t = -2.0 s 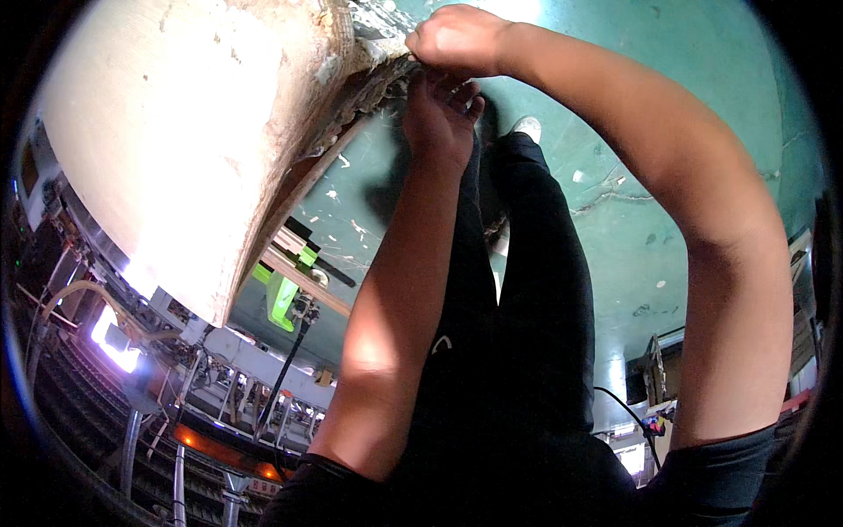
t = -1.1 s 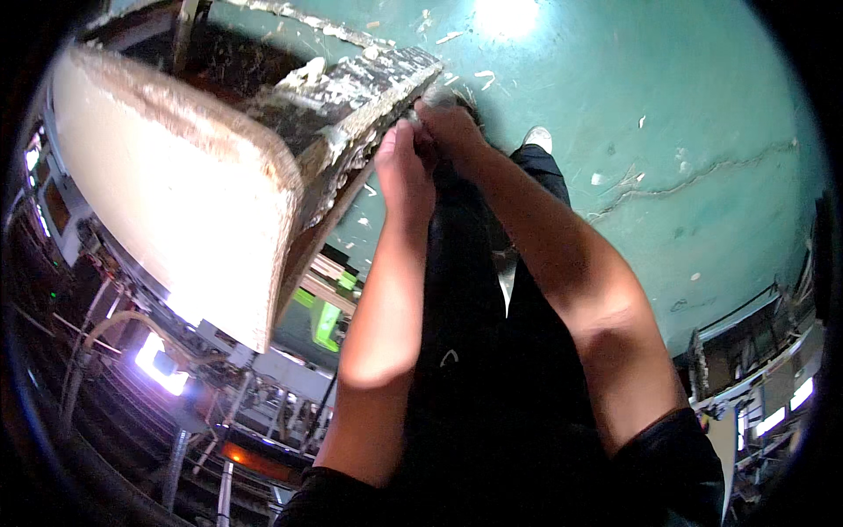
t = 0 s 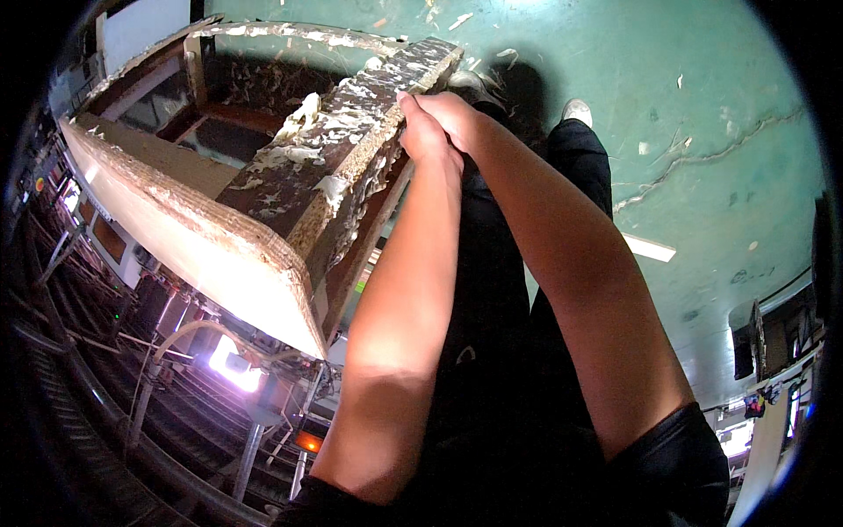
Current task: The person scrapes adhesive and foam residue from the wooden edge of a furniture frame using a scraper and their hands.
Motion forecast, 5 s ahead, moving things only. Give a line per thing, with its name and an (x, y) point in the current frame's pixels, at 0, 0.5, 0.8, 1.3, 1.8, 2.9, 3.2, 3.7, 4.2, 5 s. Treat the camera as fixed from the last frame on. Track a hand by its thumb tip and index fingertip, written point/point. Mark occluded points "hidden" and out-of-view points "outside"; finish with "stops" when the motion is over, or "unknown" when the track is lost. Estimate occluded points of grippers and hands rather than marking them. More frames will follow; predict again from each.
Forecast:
left hand: (397, 96)/(426, 101) (398, 100)/(425, 94) (400, 100)/(427, 96) (409, 105)/(428, 123) (416, 130)/(433, 123) (409, 132)/(422, 126) (413, 136)/(425, 130) (417, 150)/(429, 138) (410, 162)/(422, 162) (399, 171)/(410, 169)
right hand: (405, 94)/(402, 112) (406, 93)/(399, 108) (408, 94)/(401, 108) (420, 103)/(411, 115) (417, 112)/(412, 117) (422, 60)/(419, 64) (417, 97)/(401, 81) (397, 149)/(390, 125) (390, 141)/(398, 128) (392, 139)/(401, 127)

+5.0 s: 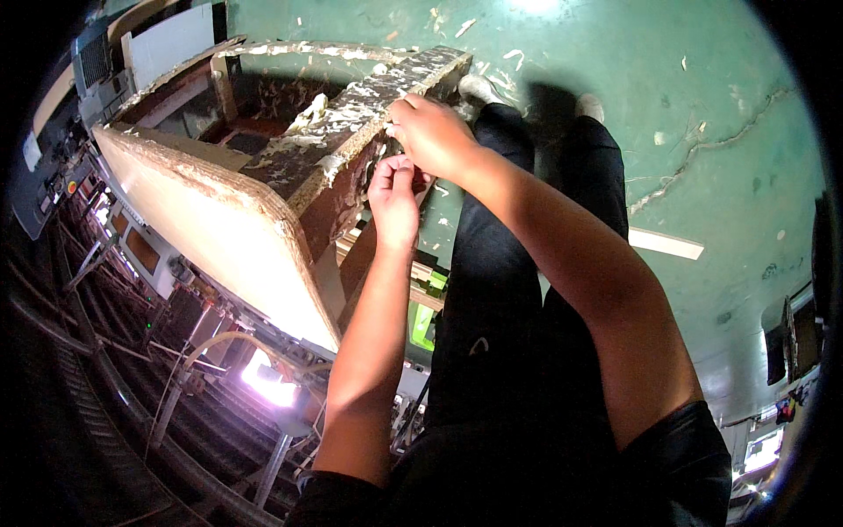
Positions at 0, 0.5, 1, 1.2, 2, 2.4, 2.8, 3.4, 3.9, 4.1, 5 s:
left hand: (403, 160)/(413, 159) (396, 143)/(413, 130) (421, 155)/(434, 149) (421, 152)/(433, 146) (442, 157)/(453, 156) (444, 162)/(456, 159) (447, 151)/(459, 153) (444, 106)/(452, 105) (449, 102)/(458, 102) (451, 101)/(460, 101) (454, 106)/(469, 105)
right hand: (394, 131)/(402, 121) (418, 141)/(419, 132) (511, 146)/(520, 135) (497, 135)/(500, 127) (411, 91)/(412, 88) (433, 87)/(431, 84) (445, 89)/(441, 86) (445, 96)/(446, 94) (441, 92)/(440, 90) (438, 92)/(439, 90) (430, 86)/(434, 84)

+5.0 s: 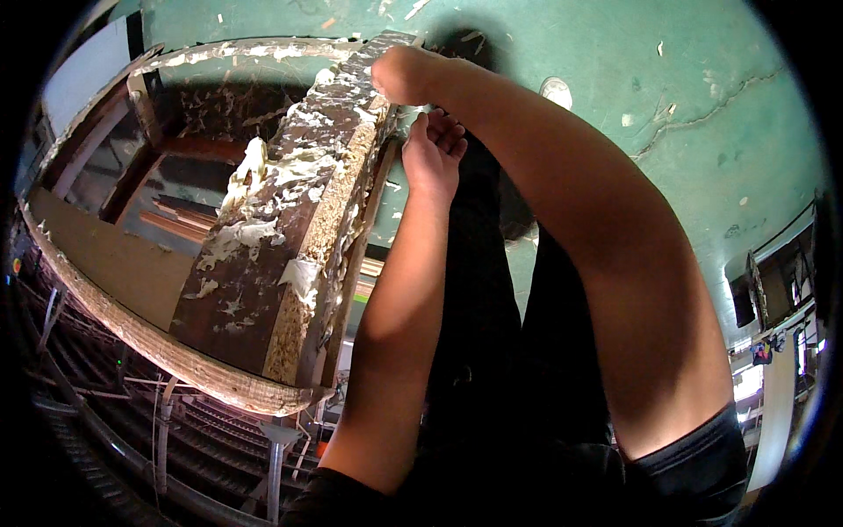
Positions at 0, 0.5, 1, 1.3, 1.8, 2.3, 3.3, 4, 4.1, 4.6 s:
cream foam residue strip: (250, 167) (250, 167) (250, 167) (250, 167) (250, 167) (250, 167) hidden (253, 153) stops
left hand: (420, 115)/(437, 112) (416, 117)/(435, 114) (414, 118)/(433, 116) (411, 119)/(430, 117) (417, 115)/(433, 113) (460, 449)/(450, 441) (272, 158)/(294, 148) (253, 161)/(267, 152) (252, 159)/(267, 149) (244, 168)/(269, 144)
right hand: (386, 89)/(390, 85) (390, 99)/(397, 94) (396, 92)/(397, 87) (384, 85)/(386, 76) (396, 76)/(388, 71) (386, 100)/(374, 91) (386, 114)/(376, 112) (399, 102)/(395, 100) (405, 107)/(400, 102) (323, 117)/(308, 107)

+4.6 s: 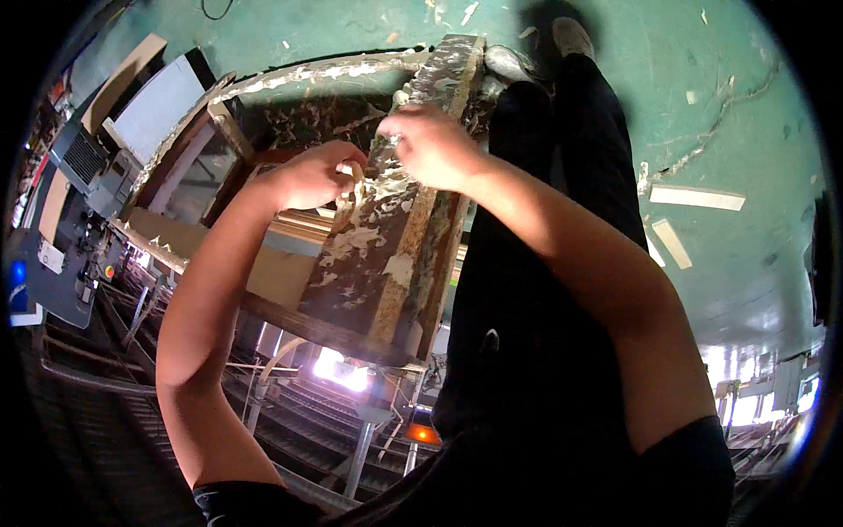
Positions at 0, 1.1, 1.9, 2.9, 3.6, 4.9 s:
cream foam residue strip: (350, 178) (362, 197) (366, 196) (375, 183) (368, 191) (364, 200)
left hand: (345, 186)/(363, 164) (345, 219)/(356, 215) (349, 210)/(353, 203) (350, 193)/(358, 192) (349, 203)/(354, 196) (323, 196)/(321, 196)
right hand: (405, 139)/(390, 132) (361, 214)/(368, 183) (376, 199)/(371, 190) (382, 182)/(380, 178) (376, 199)/(374, 189) (360, 214)/(377, 193)

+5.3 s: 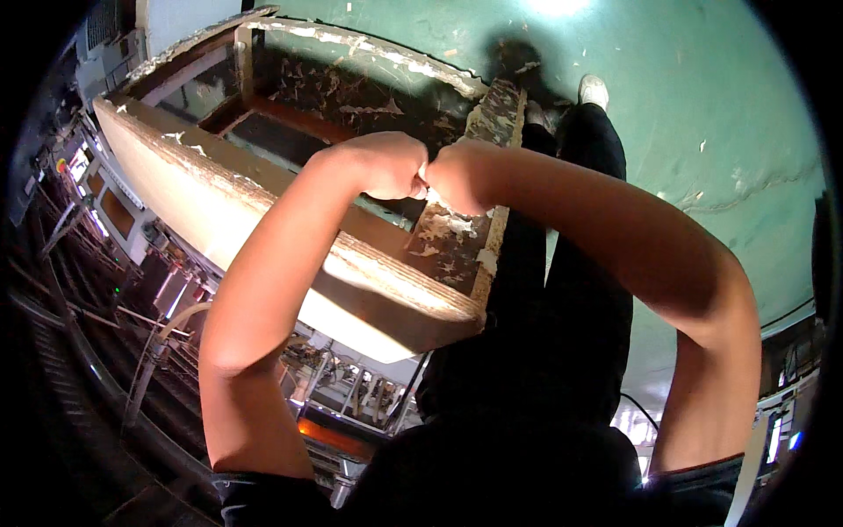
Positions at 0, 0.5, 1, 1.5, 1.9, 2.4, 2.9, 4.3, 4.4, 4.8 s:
cream foam residue strip: (429, 188) (479, 165) (531, 142) (474, 170) hidden hidden hidden hidden hidden hidden
left hand: (420, 194)/(414, 186) (437, 207)/(448, 189) (431, 185)/(445, 179) (410, 207)/(428, 206) (412, 197)/(427, 198) (392, 157)/(383, 151) (410, 163)/(407, 138) (403, 150)/(399, 135) (397, 147)/(394, 135) (390, 139)/(385, 134)
right hand: (465, 196)/(456, 191) (466, 194)/(467, 190) (552, 155)/(547, 145) (490, 179)/(483, 157) (496, 169)/(487, 140) (441, 230)/(427, 229) (447, 214)/(416, 220) (453, 190)/(424, 188) (445, 205)/(416, 207) (437, 203)/(443, 196)

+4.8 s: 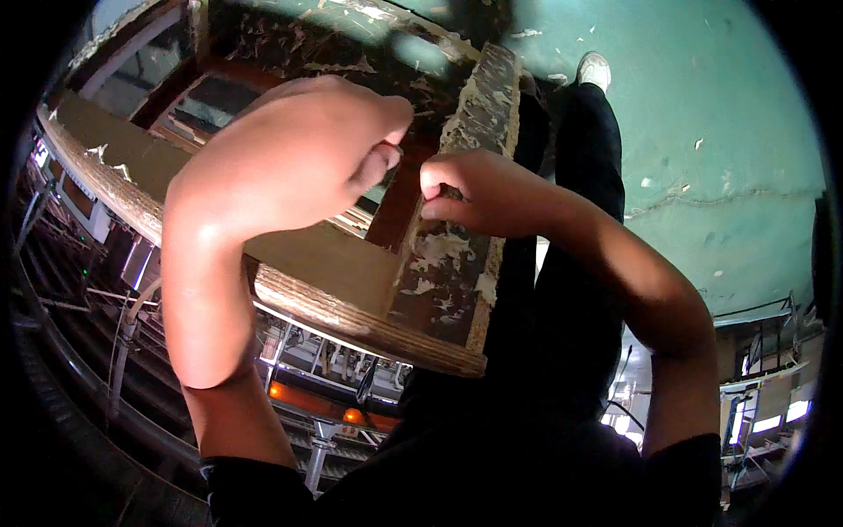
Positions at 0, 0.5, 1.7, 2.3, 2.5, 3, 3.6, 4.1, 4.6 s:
left hand: (381, 147)/(374, 137) (380, 143)/(367, 131) (473, 172)/(452, 158) (485, 163)/(464, 147) (489, 164)/(465, 149) (522, 165)/(493, 148) (519, 228)/(480, 197) (543, 273)/(510, 237) (535, 285)/(505, 251)
right hand: (431, 214)/(437, 202) (472, 204)/(482, 205) (482, 295)/(485, 290) (480, 294)/(483, 286) (479, 295)/(483, 287) (484, 285)/(489, 283) (505, 281)/(508, 281) (510, 293)/(509, 287) (496, 293)/(503, 290)

